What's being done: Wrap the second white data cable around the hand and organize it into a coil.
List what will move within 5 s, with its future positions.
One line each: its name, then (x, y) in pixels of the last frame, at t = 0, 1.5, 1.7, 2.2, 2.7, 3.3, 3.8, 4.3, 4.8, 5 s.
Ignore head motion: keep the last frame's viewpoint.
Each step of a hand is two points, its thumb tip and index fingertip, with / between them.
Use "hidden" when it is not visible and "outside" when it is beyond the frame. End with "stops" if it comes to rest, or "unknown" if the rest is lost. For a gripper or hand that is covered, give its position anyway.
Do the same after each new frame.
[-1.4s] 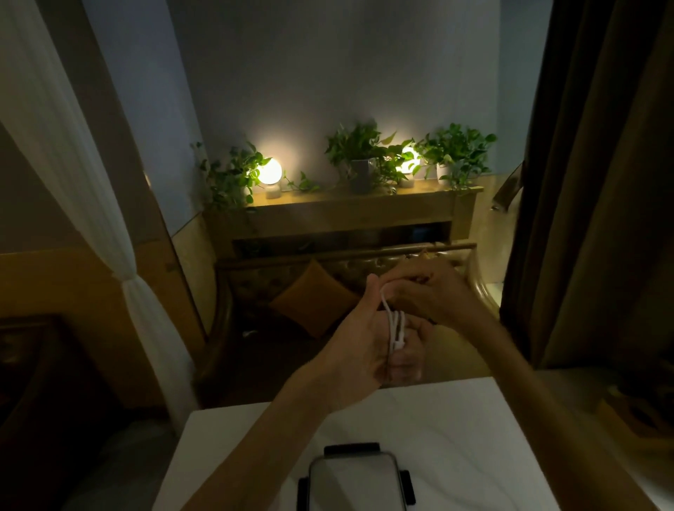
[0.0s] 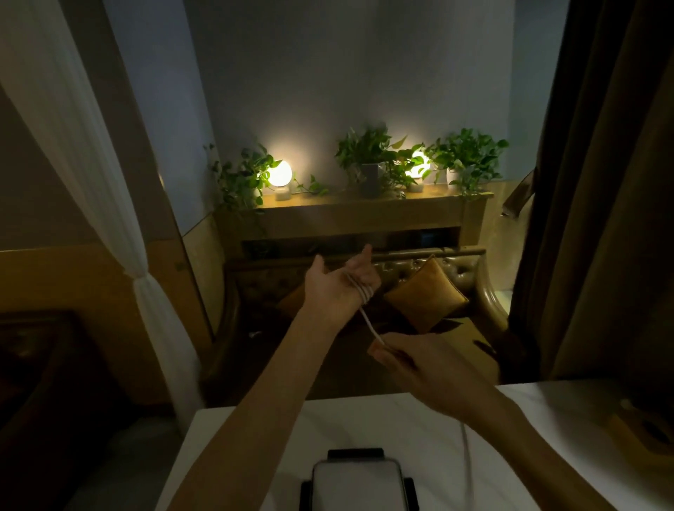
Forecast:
white data cable: (361, 293) (399, 349) (403, 348) (394, 359) (422, 368) (431, 374) (419, 355) (399, 333) (391, 346) (388, 360)
left hand: (322, 254)/(371, 251) (385, 285)/(440, 334) (399, 284)/(444, 344) (428, 348)/(440, 377) (441, 388)/(444, 398) (431, 379)/(441, 379) (423, 383)/(433, 371) (420, 335)/(430, 325) (392, 328)/(412, 341) (389, 323)/(411, 339)
right hand: (374, 353)/(365, 357) (418, 319)/(407, 315) (407, 308)/(401, 310) (397, 333)/(381, 334) (423, 341)/(399, 347) (419, 332)/(415, 343) (408, 337)/(399, 337) (419, 317)/(402, 319) (399, 303)/(380, 324) (389, 306)/(367, 328)

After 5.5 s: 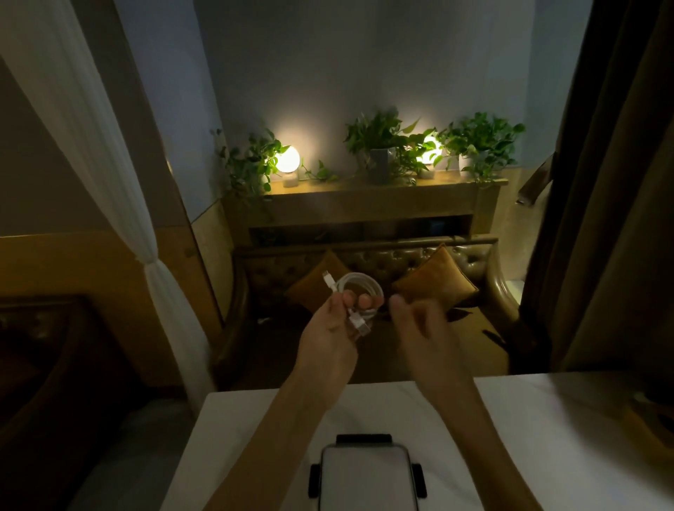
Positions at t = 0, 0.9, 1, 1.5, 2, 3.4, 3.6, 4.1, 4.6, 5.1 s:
white data cable: (358, 299) (339, 279) (340, 278) (343, 286) (359, 286) (327, 299) (324, 299) (342, 302) (340, 310) (337, 312)
left hand: (344, 295)/(361, 295) (321, 288)/(346, 294) (323, 292)/(346, 301) (323, 296)/(343, 301) (334, 293)/(357, 304) (313, 305)/(325, 293) (313, 306)/(327, 299) (339, 311)/(344, 304) (336, 318)/(340, 310) (320, 315)/(328, 294)
right hand: (393, 301)/(397, 315) (373, 293)/(377, 281) (374, 293)/(376, 282) (380, 305)/(380, 296) (395, 316)/(381, 308) (335, 312)/(338, 292) (333, 309)/(342, 285) (362, 299)/(368, 289) (364, 300)/(376, 295) (350, 304)/(358, 294)

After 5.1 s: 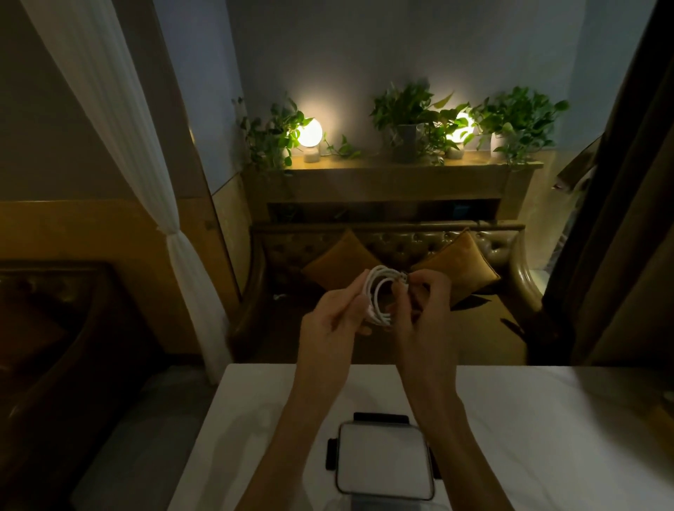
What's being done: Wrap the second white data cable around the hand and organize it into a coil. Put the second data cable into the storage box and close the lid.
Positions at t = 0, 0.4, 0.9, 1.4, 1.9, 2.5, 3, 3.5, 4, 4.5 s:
white data cable: (384, 294) (375, 294) (388, 310) (391, 300) (389, 293) (361, 313) (381, 309) (377, 363) (394, 508) outside
left hand: (369, 296)/(375, 274) (381, 294)/(386, 280) (397, 306)/(401, 304) (377, 299)/(395, 290) (342, 280)/(349, 280) (323, 292)/(320, 288) (327, 303)/(332, 303) (379, 348)/(354, 323) (369, 476)/(351, 459) outside
right hand: (398, 286)/(408, 275) (392, 288)/(401, 273) (411, 297)/(420, 282) (406, 286)/(412, 277) (417, 296)/(428, 286) (380, 309)/(379, 285) (406, 297)/(408, 281) (385, 345)/(381, 330) outside/(403, 503) outside

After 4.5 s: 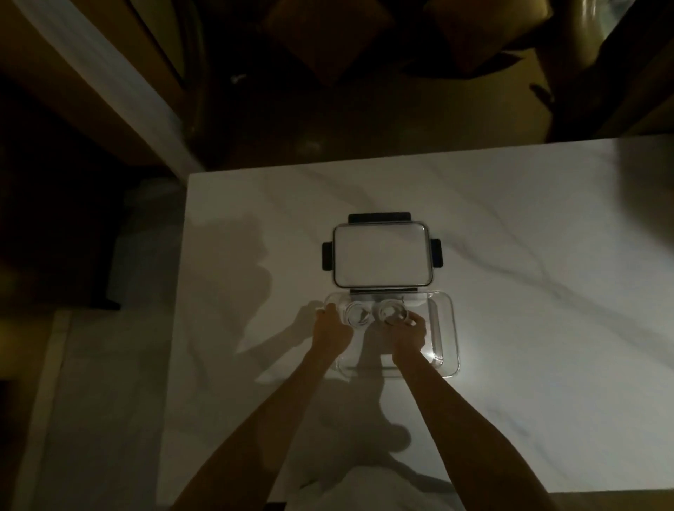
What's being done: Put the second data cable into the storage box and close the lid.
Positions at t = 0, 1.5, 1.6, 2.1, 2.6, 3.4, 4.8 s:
clear lid with black latches: (381, 254) (387, 226) (390, 226) (395, 330) (398, 335) (400, 343) (398, 347)
left hand: (341, 331)/(330, 308) (325, 244)/(327, 238) (324, 241)/(326, 233) (326, 328)/(321, 319) (332, 332)/(330, 322) (354, 365)/(344, 378) (378, 376)/(374, 383)
right hand: (389, 320)/(396, 316) (450, 233)/(447, 234) (457, 233)/(448, 230) (456, 321)/(460, 309) (457, 328)/(465, 319) (429, 288)/(433, 270) (427, 311)/(416, 296)

